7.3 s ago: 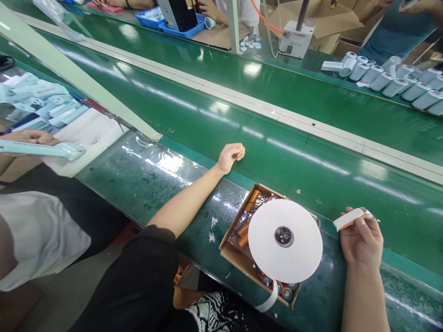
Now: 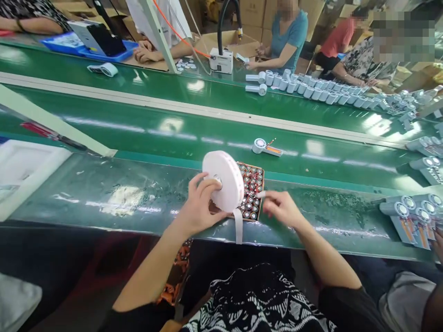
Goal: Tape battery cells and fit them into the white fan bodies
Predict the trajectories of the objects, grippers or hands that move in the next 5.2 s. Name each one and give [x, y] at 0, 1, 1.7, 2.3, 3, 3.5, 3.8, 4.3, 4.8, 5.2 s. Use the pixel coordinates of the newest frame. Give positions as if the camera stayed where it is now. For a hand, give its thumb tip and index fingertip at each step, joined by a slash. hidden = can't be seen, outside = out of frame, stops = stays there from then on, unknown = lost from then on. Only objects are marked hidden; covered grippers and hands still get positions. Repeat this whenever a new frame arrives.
white foam tape roll: [223, 181] [181, 195] [196, 191] [186, 197] [189, 198] [192, 189] [201, 189] [172, 197] [169, 195] [175, 187]
orange battery cell: hidden hidden [231, 186] [222, 190] [223, 194] [238, 173] [245, 168] [282, 174] [277, 176] [274, 177]
left hand: [228, 205]/[224, 185] [193, 218]/[175, 197] [202, 220]/[188, 195] [190, 219]/[186, 202] [192, 216]/[194, 202] [211, 201]/[196, 187] [218, 210]/[204, 193] [175, 217]/[172, 198] [190, 200]/[177, 187] [188, 201]/[180, 185]
right hand: [259, 201]/[254, 199] [226, 195]/[222, 195] [235, 185]/[229, 184] [213, 188]/[213, 180] [215, 201]/[225, 201] [230, 174]/[240, 165] [242, 171]/[251, 160] [277, 174]/[285, 164] [274, 177]/[278, 169] [273, 179]/[275, 171]

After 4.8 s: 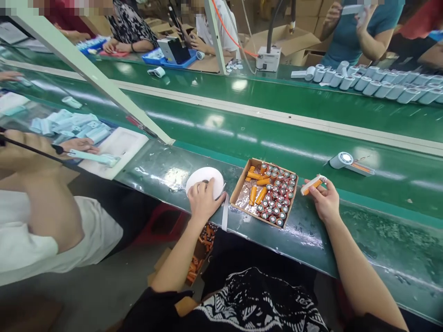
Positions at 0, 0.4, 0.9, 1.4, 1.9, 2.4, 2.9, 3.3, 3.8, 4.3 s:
white foam tape roll: [205, 184] [210, 178] [208, 176] [210, 174] [216, 169] [222, 169] [228, 170] stops
orange battery cell: [312, 186] [308, 187] [305, 184] [313, 178] [315, 174] [318, 171] [319, 169] [325, 174] [323, 176] [323, 178]
left hand: [221, 192]/[212, 179] [219, 193]/[214, 177] [223, 188]/[215, 176] [224, 187]/[216, 174] [226, 183]/[218, 171] [227, 182]/[220, 170] [227, 181]/[222, 169] [228, 183]/[222, 168] [226, 185]/[221, 169] [229, 183]/[223, 167]
right hand: [308, 186]/[314, 178] [307, 188]/[309, 180] [304, 189]/[308, 177] [308, 176]/[316, 174] [315, 172]/[315, 175] [321, 171]/[320, 171] [323, 172]/[322, 167] [327, 176]/[328, 167] [327, 178]/[328, 170] [328, 180]/[326, 175]

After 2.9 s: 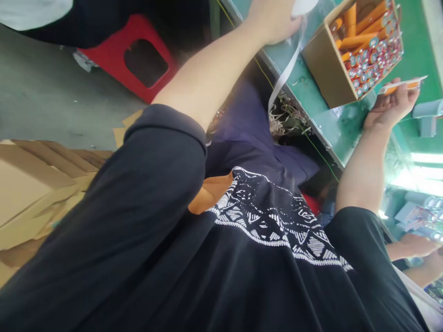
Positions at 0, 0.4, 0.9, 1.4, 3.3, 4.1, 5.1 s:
white foam tape roll: [305, 6] [308, 5] outside [310, 4] [317, 7] [305, 15] outside
orange battery cell: [401, 87] [403, 92] [400, 90] [398, 94] [399, 99] [394, 104] [439, 74]
left hand: [300, 20]/outside [301, 25]/outside [298, 26]/outside [305, 23]/outside [292, 29]/[271, 37] [302, 20]/[277, 36] outside
right hand: [402, 92]/[410, 84] [403, 98]/[416, 87] [407, 97]/[420, 87] [409, 99]/[414, 92] [406, 104]/[418, 95] [406, 107]/[417, 97] [391, 102]/[385, 99]

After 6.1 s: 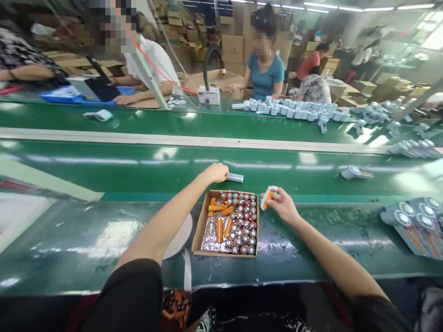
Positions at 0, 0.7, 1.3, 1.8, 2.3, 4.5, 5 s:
orange battery cell: [268, 197] [230, 177] [229, 184] [276, 177] stops
white fan body: [232, 177] [228, 173] [231, 178] [267, 176] stops
left hand: [228, 182]/[226, 176] [211, 175]/[211, 169] unknown
right hand: [263, 199]/[265, 191] [238, 178]/[234, 176] [238, 173]/[240, 176] [276, 193]/[273, 199] [270, 196]/[269, 195] [270, 195]/[277, 204] [270, 195]/[277, 204]

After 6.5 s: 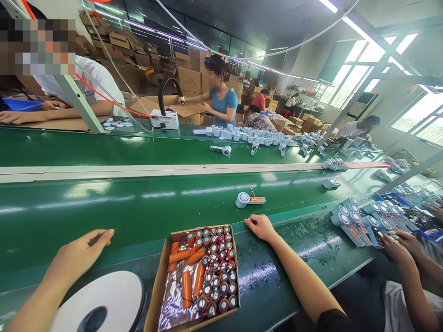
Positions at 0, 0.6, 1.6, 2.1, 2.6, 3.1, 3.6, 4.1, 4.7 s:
white foam tape roll: [97, 310] [97, 310] outside outside outside [113, 309] [130, 311] [132, 307] [143, 302]
orange battery cell: hidden hidden hidden hidden [173, 253] [200, 260] [219, 258] [228, 258] [217, 270]
left hand: [117, 229]/[111, 237] [120, 223]/[115, 237] outside unknown
right hand: [244, 220]/[253, 228] [244, 220]/[252, 226] [242, 218]/[251, 226] outside [171, 257]/[169, 254] [201, 272]/[205, 242] [205, 273]/[212, 243] [220, 268]/[217, 244] [214, 288]/[201, 260]

